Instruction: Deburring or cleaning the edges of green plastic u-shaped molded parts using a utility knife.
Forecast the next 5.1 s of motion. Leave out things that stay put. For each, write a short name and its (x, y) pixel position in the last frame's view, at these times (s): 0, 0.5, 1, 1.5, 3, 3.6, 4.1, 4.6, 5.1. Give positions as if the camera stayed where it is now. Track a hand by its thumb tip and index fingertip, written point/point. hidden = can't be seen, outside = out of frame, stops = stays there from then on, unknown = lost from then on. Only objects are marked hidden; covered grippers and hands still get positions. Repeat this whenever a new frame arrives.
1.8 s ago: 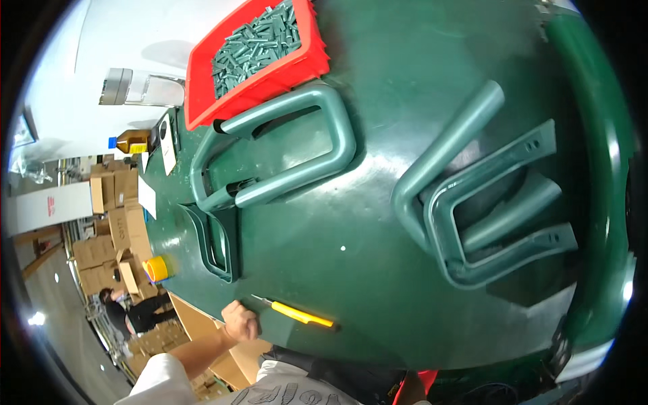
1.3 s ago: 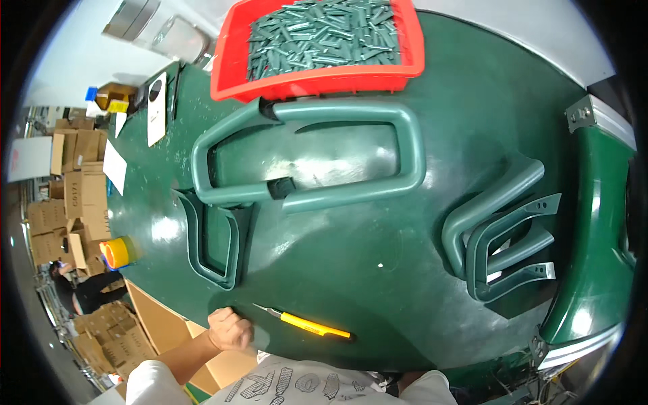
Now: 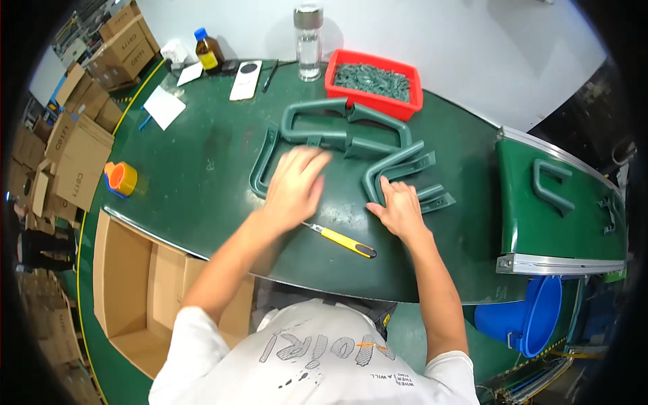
yellow utility knife: (342, 240) (342, 240) (347, 236) (408, 193) (367, 246) (374, 229) (364, 242) (366, 193) (439, 106)
green U-shaped plastic handle: (383, 192) (386, 183) (395, 183) (389, 180) (331, 261) (339, 246) (321, 224) (293, 228) (300, 247)
green U-shaped plastic handle: (371, 186) (368, 180) (333, 165) stops
green U-shaped plastic handle: (261, 190) (261, 190) (256, 203) (221, 188) stops
green U-shaped plastic handle: (405, 137) (340, 140) (317, 143) stops
green U-shaped plastic handle: (287, 122) (234, 107) (217, 105) stops
left hand: (319, 176)/(328, 156) (277, 153)/(288, 134) (251, 222)/(250, 210) (304, 197)/(304, 192) (305, 219)/(311, 223) (321, 233)/(320, 231) (285, 197)/(288, 199) (249, 205)/(256, 206) (260, 205)/(272, 205)
right hand: (372, 208)/(385, 179) (385, 201)/(386, 173) (355, 247)/(355, 233) (404, 198)/(416, 183) (345, 245)/(358, 228) (356, 224)/(355, 232) (343, 248)/(339, 244) (365, 198)/(371, 192) (419, 110)/(424, 102)

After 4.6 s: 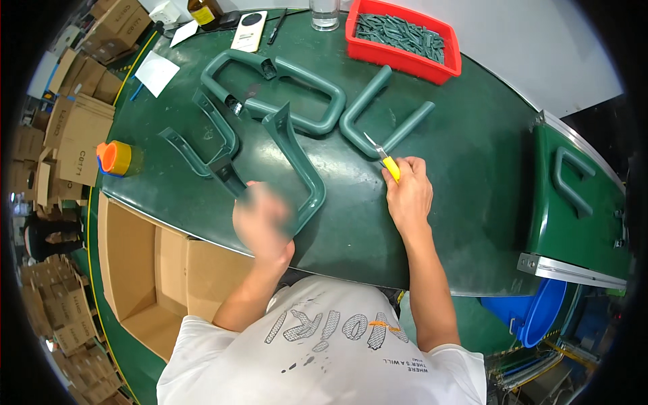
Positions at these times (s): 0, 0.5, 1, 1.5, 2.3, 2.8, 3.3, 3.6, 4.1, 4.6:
yellow utility knife: (392, 168) (498, 85) (415, 186) (393, 228) (367, 252) (366, 251) (370, 246) (365, 249) (388, 242) (382, 228)
green U-shaped plastic handle: (307, 211) (315, 232) (315, 272) (260, 188) (288, 172) (296, 173) (287, 164) (270, 157) (244, 222) (334, 272)
left hand: (254, 186)/(262, 186) (267, 184)/(282, 184) (277, 191)/(323, 191) (341, 250)/(330, 225) (329, 251)/(318, 224) (330, 252)/(319, 226) (326, 251)/(318, 226) (322, 247)/(313, 217) (337, 249)/(333, 231) (329, 217)/(333, 194)
right hand: (390, 173)/(397, 166) (471, 83)/(477, 74) (387, 185)/(385, 181) (381, 237)/(379, 229) (366, 261)/(370, 245) (366, 257)/(370, 245) (368, 253)/(375, 240) (364, 256)/(370, 241) (357, 240)/(356, 231) (375, 228)/(373, 218)

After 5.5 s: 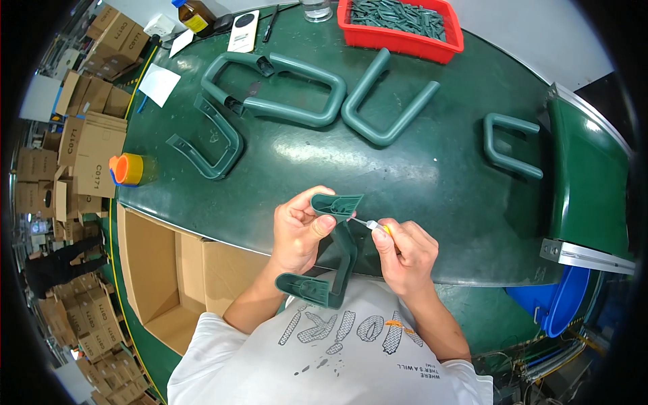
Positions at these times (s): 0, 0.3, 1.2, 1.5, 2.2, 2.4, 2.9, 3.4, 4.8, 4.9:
yellow utility knife: (383, 229) (404, 218) (413, 234) (415, 222) (400, 225) (399, 225) (392, 237) (381, 239) (382, 221) (378, 217)
green U-shaped plastic handle: (345, 265) (347, 269) (335, 261) (334, 271) (366, 166) (365, 167) (217, 211) (213, 216) (199, 260) (199, 272)
left hand: (335, 218)/(336, 197) (340, 227)/(339, 203) (351, 226)/(344, 193) (355, 231)/(349, 199) (343, 214)/(363, 226) (352, 216)/(373, 224) (333, 228)/(326, 190) (333, 227)/(325, 208) (316, 256)/(309, 227) (314, 263)/(306, 237)
right hand: (376, 229)/(383, 226) (395, 216)/(400, 215) (386, 234)/(375, 225) (381, 214)/(371, 222) (373, 193)/(383, 196) (372, 195)/(381, 196) (380, 241)/(386, 226) (368, 242)/(377, 233) (380, 223)/(375, 225) (375, 221)/(371, 223)

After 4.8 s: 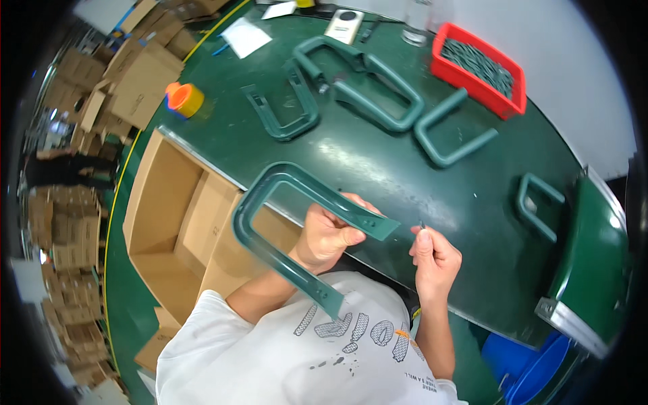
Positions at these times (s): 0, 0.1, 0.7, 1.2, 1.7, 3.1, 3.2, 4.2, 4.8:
yellow utility knife: (423, 229) (419, 225) (422, 236) (439, 223) (467, 199) (436, 226) (437, 227) (422, 226) (568, 133)
green U-shaped plastic handle: (253, 197) (248, 209) (190, 188) (200, 188) hidden (217, 183) stops
green U-shaped plastic handle: (428, 148) (428, 148) (428, 148) (428, 148) (456, 159) (411, 225) (410, 227) (403, 212) (386, 251)
left hand: (365, 236)/(366, 209) (358, 242)/(358, 218) (206, 213)/(203, 215) (217, 194)/(213, 199) (223, 171)/(223, 165) (399, 190)/(389, 191) (401, 192)/(390, 193) (388, 199)/(380, 195) (382, 191)/(383, 183)
right hand: (423, 228)/(414, 231) (416, 227)/(409, 230) (422, 213)/(411, 226) (422, 220)/(428, 210) (456, 186)/(463, 179) (425, 207)/(426, 200) (425, 205)/(427, 200) (411, 210)/(404, 228) (556, 100)/(559, 101)

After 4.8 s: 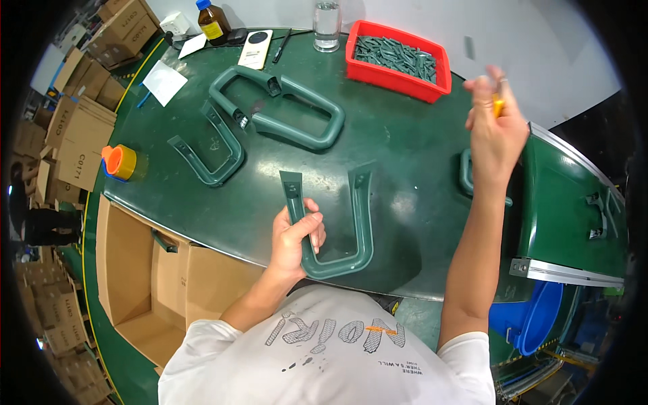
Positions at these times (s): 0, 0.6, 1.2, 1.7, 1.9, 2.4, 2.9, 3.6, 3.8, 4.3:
yellow utility knife: (497, 105) (385, 222) (354, 257) (342, 263) (342, 262) (351, 253) (355, 266) (356, 259) (356, 257) (384, 212)
green U-shaped plastic handle: (337, 268) (290, 171) (228, 147) (237, 144) (245, 145) (253, 148) (258, 144) (261, 143) (259, 142) (268, 149)
left hand: (317, 214)/(317, 206) (341, 243)/(326, 199) (297, 233)/(298, 208) (300, 243)/(304, 212) (302, 243)/(307, 216) (308, 249)/(314, 224) (313, 249)/(317, 220) (315, 238)/(315, 213) (311, 242)/(314, 219) (314, 252)/(318, 228)
right hand: (478, 77)/(482, 74) (373, 199)/(365, 214) (351, 256)/(351, 254) (339, 264)/(342, 261) (340, 262)/(342, 260) (346, 250)/(348, 247) (357, 253)/(344, 268) (324, 295)/(329, 303) (361, 254)/(355, 253) (380, 216)/(383, 209)

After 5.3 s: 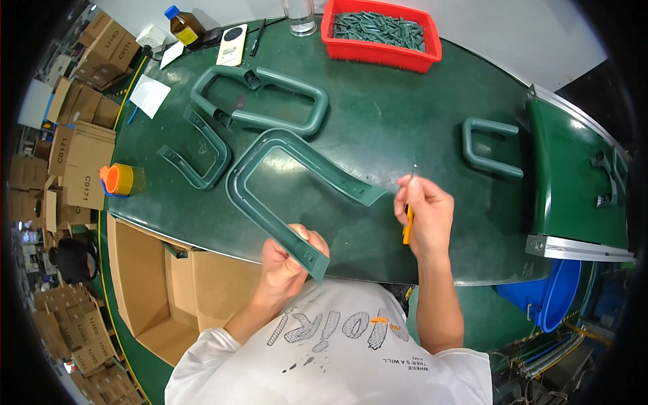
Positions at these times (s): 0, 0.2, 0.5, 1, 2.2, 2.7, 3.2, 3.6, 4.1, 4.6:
yellow utility knife: (409, 215) (411, 217) (410, 217) (411, 218) (376, 204) (392, 202) (405, 200) (413, 199) (410, 252) (413, 253)
green U-shaped plastic handle: (249, 160) (262, 160) (267, 159) (268, 158) (322, 235) (324, 195) (305, 191) (312, 191) (317, 198) (316, 204)
left hand: (299, 268)/(309, 235) (305, 263)/(316, 238) (305, 262)/(319, 238) (306, 261)/(317, 240) (329, 231)/(328, 196) (329, 252)/(329, 219) (314, 249)/(308, 227) (311, 254)/(310, 226) (307, 261)/(318, 235) (306, 264)/(321, 243)
right hand: (408, 180)/(397, 181) (395, 193)/(388, 189) (397, 190)/(389, 190) (405, 191)/(388, 192) (377, 205)/(381, 204) (399, 184)/(400, 187) (408, 185)/(398, 197) (402, 191)/(400, 187) (394, 211)/(380, 232) (392, 213)/(381, 238)

